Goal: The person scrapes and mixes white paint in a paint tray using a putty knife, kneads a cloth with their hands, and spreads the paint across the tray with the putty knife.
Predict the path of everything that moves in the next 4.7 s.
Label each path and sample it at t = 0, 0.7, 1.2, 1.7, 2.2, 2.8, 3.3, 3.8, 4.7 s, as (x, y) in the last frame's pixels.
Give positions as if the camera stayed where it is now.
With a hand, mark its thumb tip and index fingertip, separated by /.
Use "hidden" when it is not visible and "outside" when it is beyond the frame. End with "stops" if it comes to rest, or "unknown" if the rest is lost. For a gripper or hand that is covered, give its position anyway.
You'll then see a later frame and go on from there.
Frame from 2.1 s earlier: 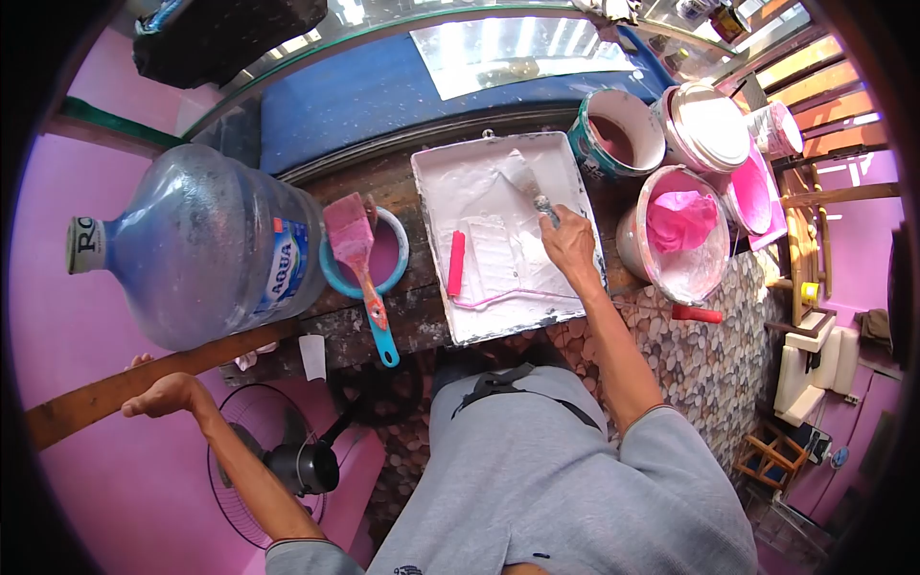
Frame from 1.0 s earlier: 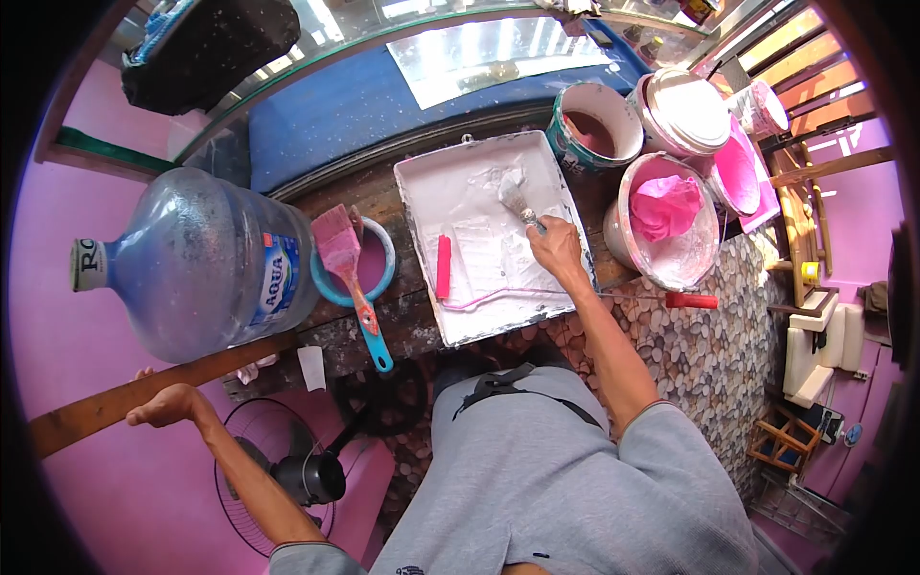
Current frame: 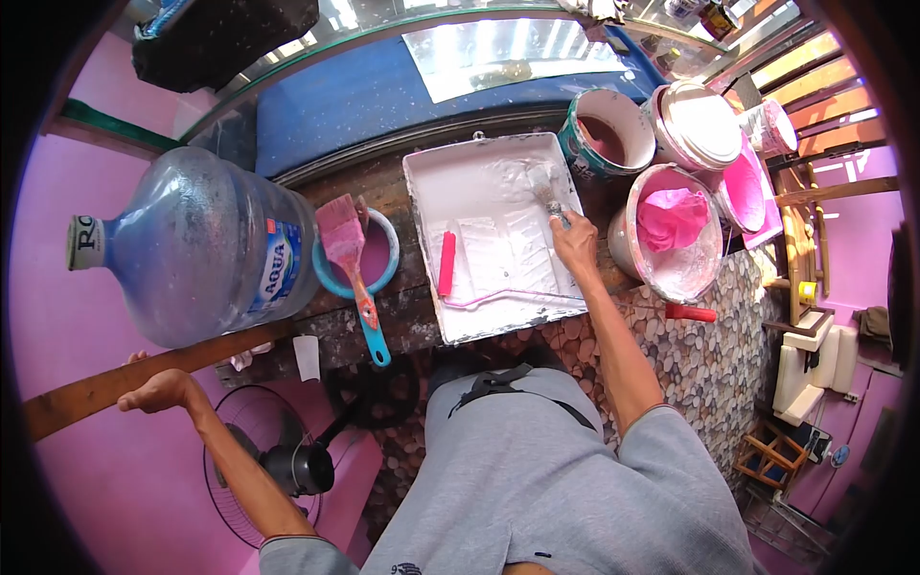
metal putty knife: (549, 200) (517, 206) (497, 193) (493, 202) (508, 219) (475, 210) (473, 203) (464, 205) (487, 199)
left hand: (121, 411)/(130, 361) (121, 412)/(130, 363) (122, 414)/(131, 364) (121, 411)/(129, 362) (122, 402)/(129, 370) (124, 397)/(132, 370) (125, 385)/(132, 373) (124, 392)/(131, 373) (123, 407)/(132, 366)
right hand: (554, 217)/(565, 215) (523, 223)/(530, 218) (520, 221)/(522, 205) (520, 232)/(514, 213) (538, 239)/(533, 223) (503, 230)/(497, 215) (498, 221)/(491, 208) (489, 218)/(483, 208) (514, 212)/(510, 203)

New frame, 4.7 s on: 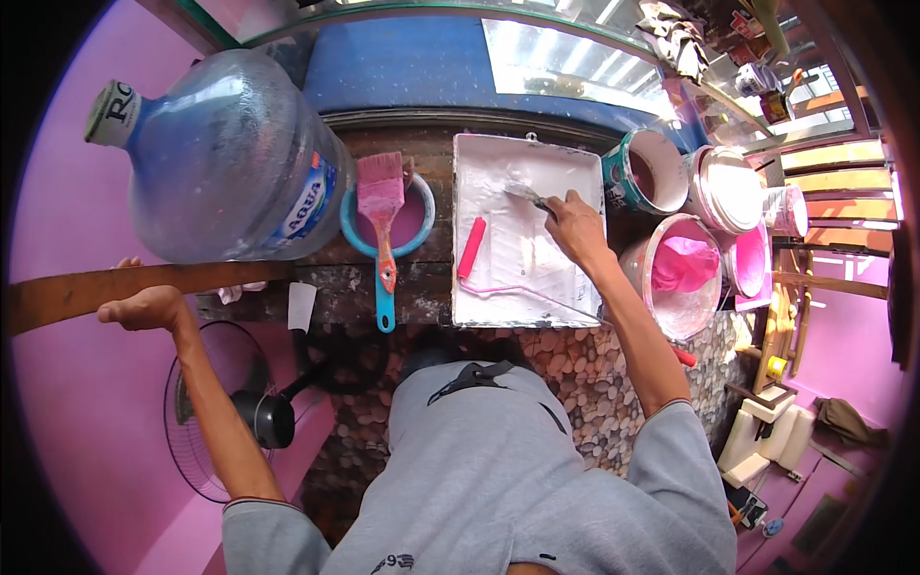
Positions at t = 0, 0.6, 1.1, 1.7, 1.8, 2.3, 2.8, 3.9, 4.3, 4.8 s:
metal putty knife: (532, 198) (568, 196) (589, 194) (595, 193) (596, 188) (577, 228) (566, 225) (581, 192) (585, 189) (574, 197)
left hand: (101, 318)/(121, 273) (440, 343)/(437, 345) (527, 315)/(529, 312) (515, 320)/(522, 318) (514, 320)/(520, 319) (519, 320)/(525, 321) (519, 321)/(524, 322) (516, 322)/(522, 323) (510, 327)/(517, 329) (511, 329)/(518, 330)
right hand: (555, 218)/(552, 209) (589, 209)/(589, 203) (609, 203)/(609, 198) (617, 206)/(618, 204) (614, 202)/(617, 199) (601, 245)/(601, 235) (590, 239)/(590, 228) (611, 193)/(613, 193) (608, 188)/(611, 184) (595, 194)/(597, 189)

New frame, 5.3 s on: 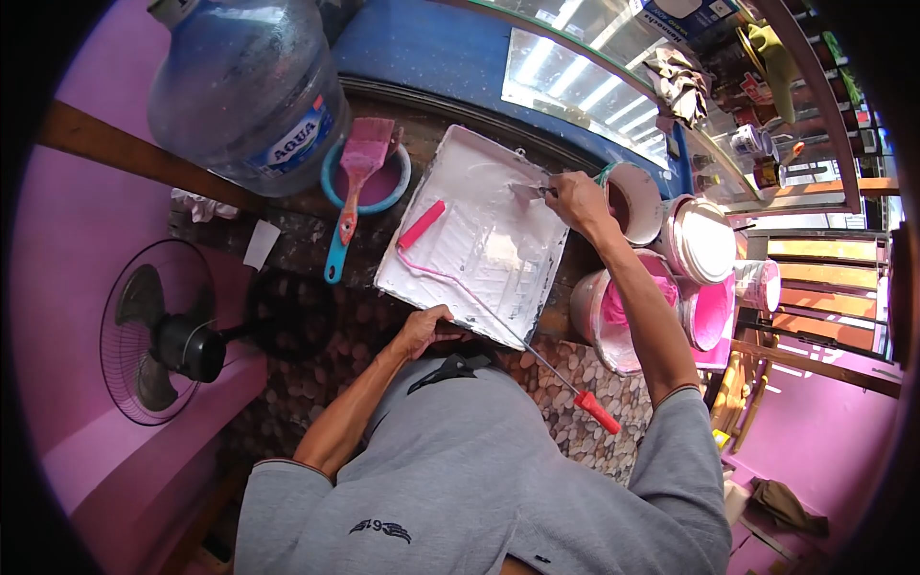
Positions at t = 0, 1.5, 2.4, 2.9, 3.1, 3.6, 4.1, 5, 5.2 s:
metal putty knife: (533, 191) (494, 187) (483, 159) (487, 190) (510, 198) (513, 199) (521, 207) (537, 202) (536, 198)
right hand: (548, 196)/(555, 193) (516, 181)/(520, 176) (504, 160)/(508, 155) (511, 187)/(513, 185) (537, 199)/(540, 196) (532, 213)/(538, 208) (535, 218)/(542, 213) (551, 214)/(555, 210) (556, 211)/(561, 204)

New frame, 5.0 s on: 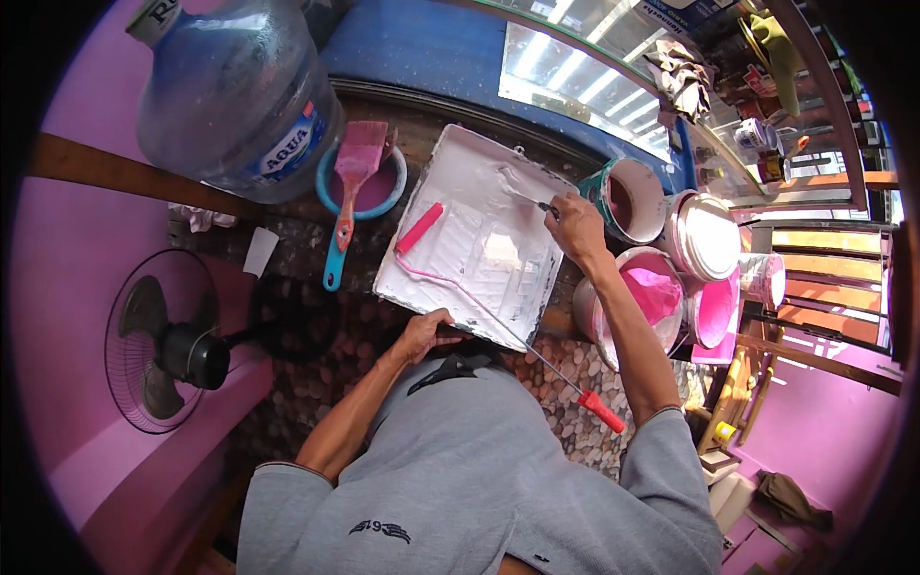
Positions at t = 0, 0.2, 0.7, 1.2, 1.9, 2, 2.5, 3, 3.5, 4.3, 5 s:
metal putty knife: (536, 203) (536, 199) (563, 196) (566, 219) (547, 228) (557, 226) (526, 243) (522, 215) (534, 225) (535, 223) (531, 243)
right hand: (551, 215)/(556, 210) (557, 211)/(562, 204) (577, 205)/(583, 198) (582, 231)/(586, 230) (561, 244)/(567, 240) (564, 247)/(571, 242) (534, 257)/(532, 257) (530, 236)/(528, 234) (540, 247)/(540, 245) (544, 247)/(545, 241) (533, 259)/(537, 254)

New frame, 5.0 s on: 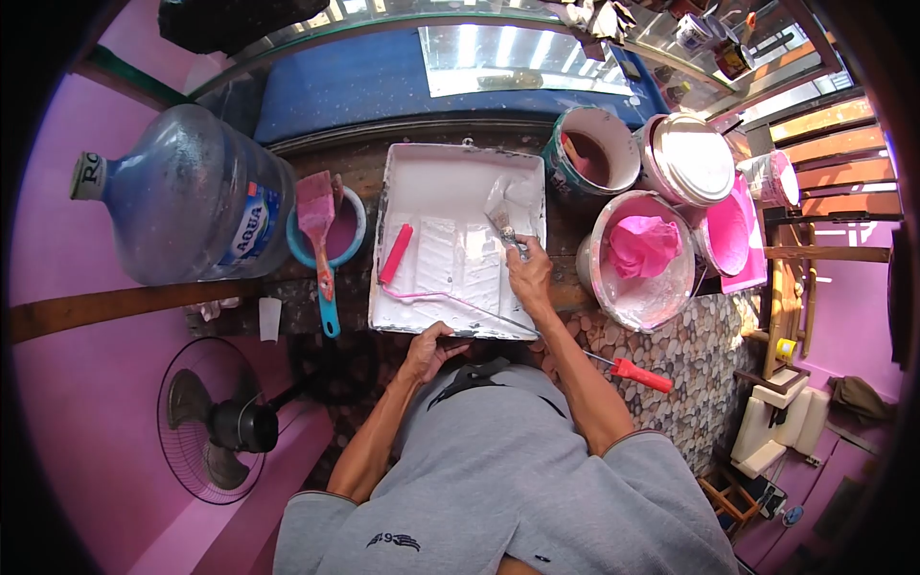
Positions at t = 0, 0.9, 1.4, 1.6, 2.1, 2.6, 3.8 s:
metal putty knife: (506, 230) (453, 203) (438, 193) (432, 202) (419, 192) (417, 194) (505, 215)
right hand: (513, 246)/(517, 239) (481, 222)/(478, 207) (469, 208)/(458, 197) (458, 208)/(448, 200) (446, 189)/(436, 187) (446, 193)/(435, 190) (539, 234)/(533, 220)

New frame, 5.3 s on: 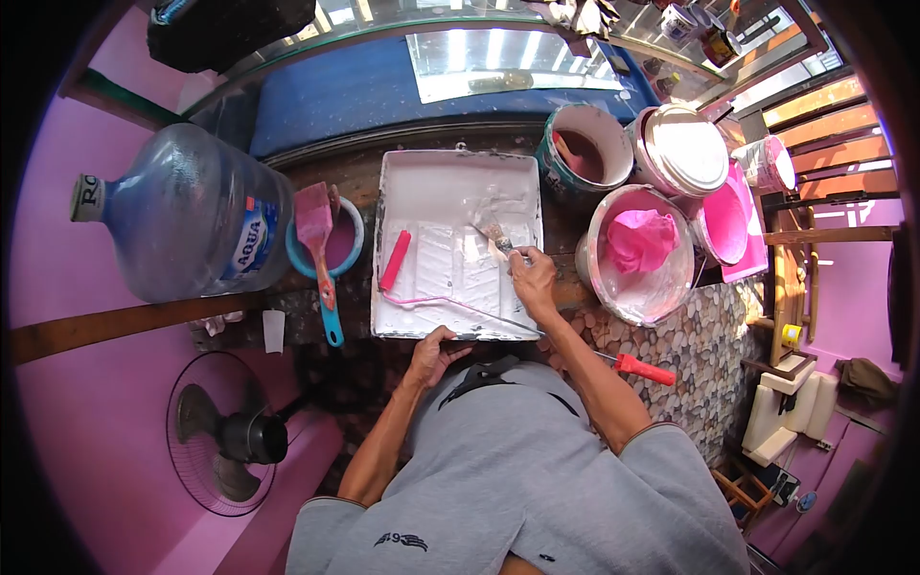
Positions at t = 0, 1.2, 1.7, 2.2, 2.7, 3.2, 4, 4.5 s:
metal putty knife: (497, 241) (484, 208) (473, 202) (470, 187) (447, 193) (428, 190) (401, 185) (470, 214)
right hand: (514, 250)/(516, 249) (500, 214)/(502, 215) (503, 210)/(496, 204) (494, 196)/(493, 192) (467, 184)/(469, 185) (448, 186)/(449, 186) (423, 178)/(417, 175) (499, 212)/(494, 206)

